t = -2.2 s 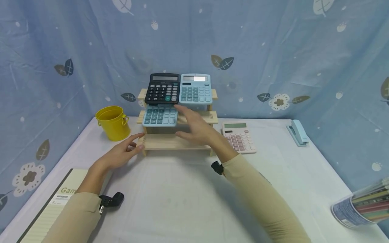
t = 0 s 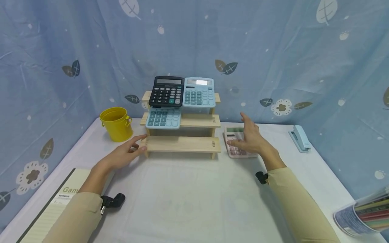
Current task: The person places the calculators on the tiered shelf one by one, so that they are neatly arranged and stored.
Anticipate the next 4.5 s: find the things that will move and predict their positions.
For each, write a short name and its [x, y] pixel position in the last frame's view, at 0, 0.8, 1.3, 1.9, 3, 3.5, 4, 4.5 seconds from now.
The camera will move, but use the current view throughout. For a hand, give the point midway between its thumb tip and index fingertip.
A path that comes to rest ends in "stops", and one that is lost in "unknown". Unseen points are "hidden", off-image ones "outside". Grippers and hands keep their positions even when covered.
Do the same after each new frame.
pink calculator: [240, 142] [241, 141] [241, 142] [243, 144] [237, 130] [220, 130] [207, 129] [200, 124]
right hand: [236, 127] [234, 136] [237, 138] [240, 139] [243, 128] [227, 126] [213, 125] [205, 119]

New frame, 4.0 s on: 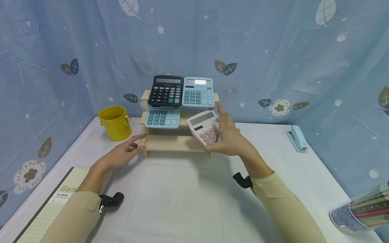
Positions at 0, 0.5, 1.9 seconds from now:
pink calculator: [207, 129] [200, 124] [196, 117]
right hand: [213, 124] [205, 119] [200, 117]

